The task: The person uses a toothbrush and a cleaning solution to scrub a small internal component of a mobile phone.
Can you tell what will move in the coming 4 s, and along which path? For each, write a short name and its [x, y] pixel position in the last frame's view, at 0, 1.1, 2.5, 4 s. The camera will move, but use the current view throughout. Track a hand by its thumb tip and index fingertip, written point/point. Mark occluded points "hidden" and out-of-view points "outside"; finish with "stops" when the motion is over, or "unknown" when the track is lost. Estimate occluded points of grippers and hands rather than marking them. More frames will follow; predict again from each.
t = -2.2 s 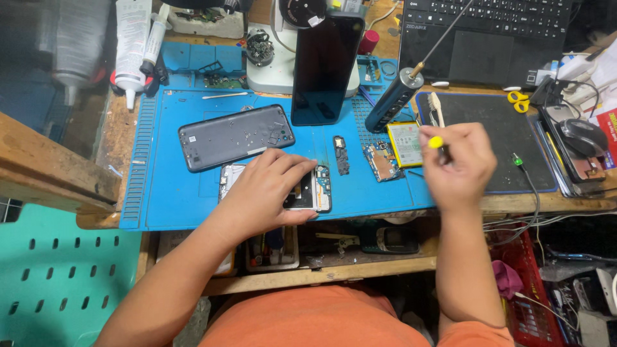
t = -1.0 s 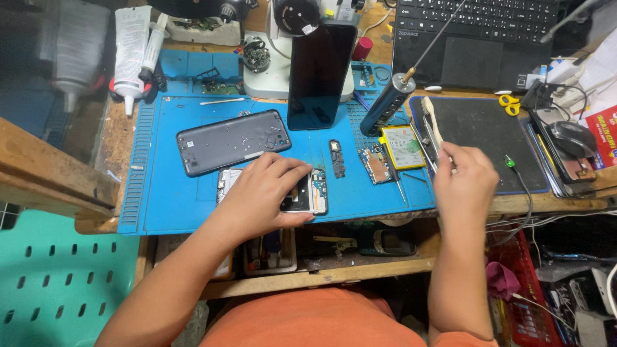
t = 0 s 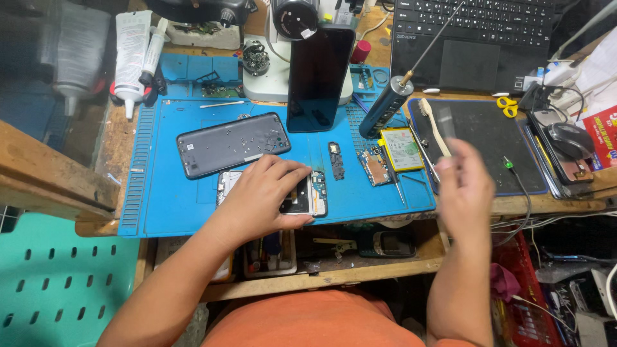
metal tweezers: [459, 174] [350, 182] [387, 177] [363, 182]
right hand: [443, 162]/[446, 145] [368, 196]/[352, 177] [389, 183]/[392, 169] [379, 196]/[370, 182]

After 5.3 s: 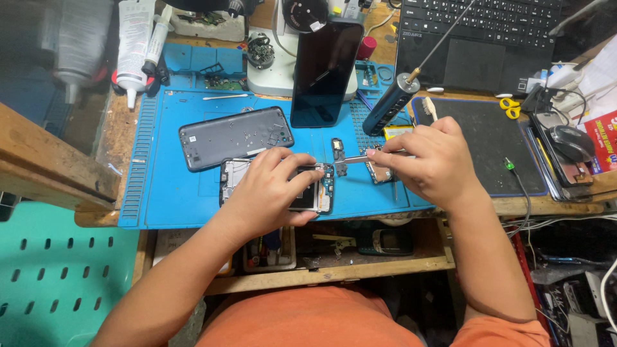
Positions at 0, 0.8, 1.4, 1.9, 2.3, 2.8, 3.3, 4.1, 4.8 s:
metal tweezers: [371, 157] [368, 156] [378, 180] [374, 191] [374, 189] [370, 191] [367, 203] [361, 212] [357, 213]
right hand: [382, 161]/[369, 154] [388, 157]/[371, 152] [393, 193]/[389, 180] [386, 203]/[377, 185] [385, 200]/[378, 184] [376, 200]/[372, 185] [375, 211]/[366, 197] [368, 217]/[372, 208] [361, 220]/[366, 213]

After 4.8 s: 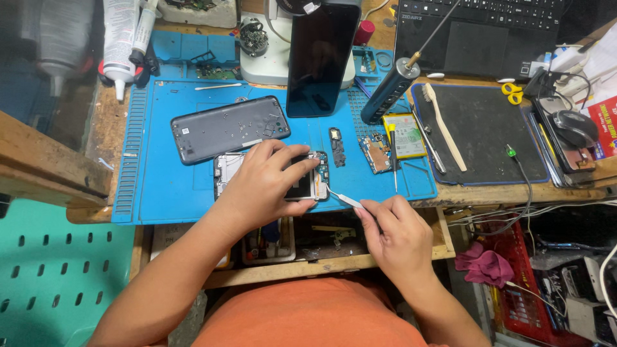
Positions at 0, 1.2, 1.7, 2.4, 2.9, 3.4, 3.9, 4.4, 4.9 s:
metal tweezers: [355, 203] [356, 204] [354, 203] [362, 197] [350, 191] [342, 195] [339, 199] [336, 200] [341, 198]
right hand: [359, 210]/[364, 203] [364, 211]/[368, 204] [359, 211]/[364, 205] [369, 204]/[369, 195] [358, 198]/[357, 188] [347, 205]/[351, 193] [345, 209]/[348, 197] [337, 212]/[343, 199] [342, 210]/[347, 197]

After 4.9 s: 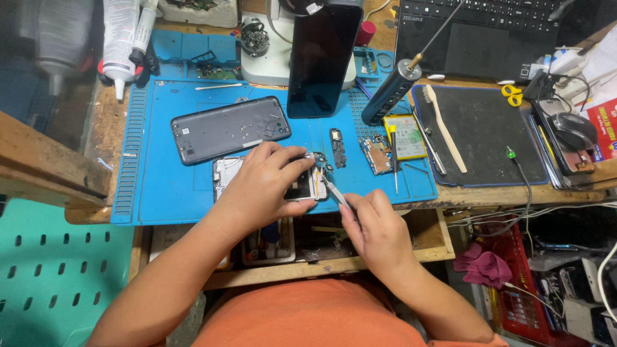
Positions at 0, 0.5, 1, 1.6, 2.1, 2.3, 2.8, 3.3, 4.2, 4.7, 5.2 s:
metal tweezers: [341, 199] [354, 178] [351, 155] [367, 154] [354, 155] [406, 141] [453, 150] [451, 163] stops
small green charging circuit board: [324, 164] [324, 164] [334, 152] [333, 166] [321, 170] [316, 159] [313, 157] [312, 159] [308, 172] stops
left hand: [310, 204]/[311, 160] [310, 205]/[312, 160] [308, 206]/[309, 161] [314, 209]/[312, 165] [310, 176]/[313, 169] [303, 169]/[306, 162] [299, 161]/[302, 158] [296, 161]/[302, 158] [302, 170]/[307, 172] stops
right hand: [343, 211]/[347, 198] [338, 190]/[347, 167] [341, 160]/[341, 150] [353, 161]/[345, 173] [345, 162]/[332, 157] [401, 152]/[408, 126] [460, 160]/[464, 152] [359, 172]/[351, 162] [308, 180]/[313, 170] stops

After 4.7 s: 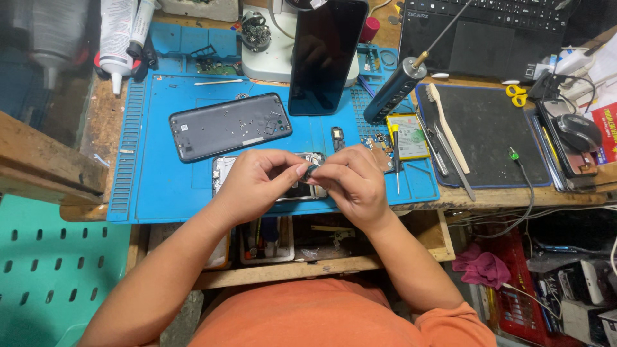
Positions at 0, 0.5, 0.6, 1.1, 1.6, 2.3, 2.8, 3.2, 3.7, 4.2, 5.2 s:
tiny black rubber gasket: hidden hidden hidden hidden hidden hidden hidden hidden hidden [339, 160] [359, 140]
left hand: [304, 169]/[309, 171] [305, 172]/[310, 172] [306, 174]/[309, 174] [306, 172]/[311, 173] [304, 172]/[309, 176] [304, 170]/[310, 169] [300, 162]/[306, 167] [302, 165]/[310, 168] [310, 183]/[315, 164] [306, 174]/[311, 163] [311, 177]/[321, 153]
right hand: [312, 181]/[317, 173] [309, 182]/[315, 172] [308, 183]/[315, 173] [311, 182]/[318, 175] [310, 183]/[315, 173] [312, 182]/[315, 175] [324, 182]/[323, 179] [322, 179]/[328, 176] [321, 179]/[331, 174] [343, 160]/[349, 156] [396, 131]/[392, 121]

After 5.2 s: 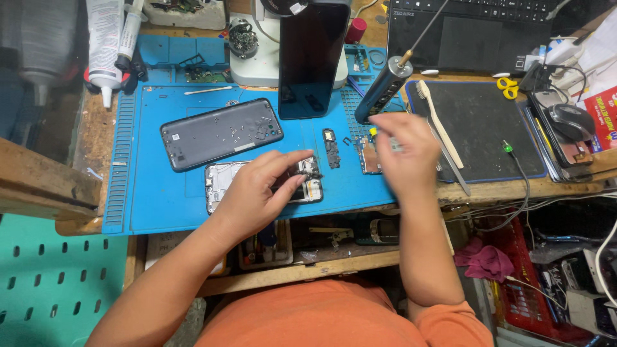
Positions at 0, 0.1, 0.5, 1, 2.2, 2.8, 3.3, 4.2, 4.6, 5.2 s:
left hand: [300, 180]/[309, 156] [305, 184]/[309, 160] [305, 187]/[306, 164] [305, 187]/[305, 165] [305, 188]/[301, 169] [302, 186]/[300, 169] [302, 188]/[301, 170] [297, 184]/[298, 171] [297, 184]/[305, 170] [298, 184]/[304, 171]
right hand: [384, 129]/[378, 119] [431, 116]/[430, 104] [448, 156]/[451, 148] [498, 153]/[508, 135] [463, 156]/[469, 150] [485, 156]/[485, 152] [492, 161]/[477, 171] [428, 190]/[435, 187] [341, 248]/[335, 236] [340, 236]/[333, 227]

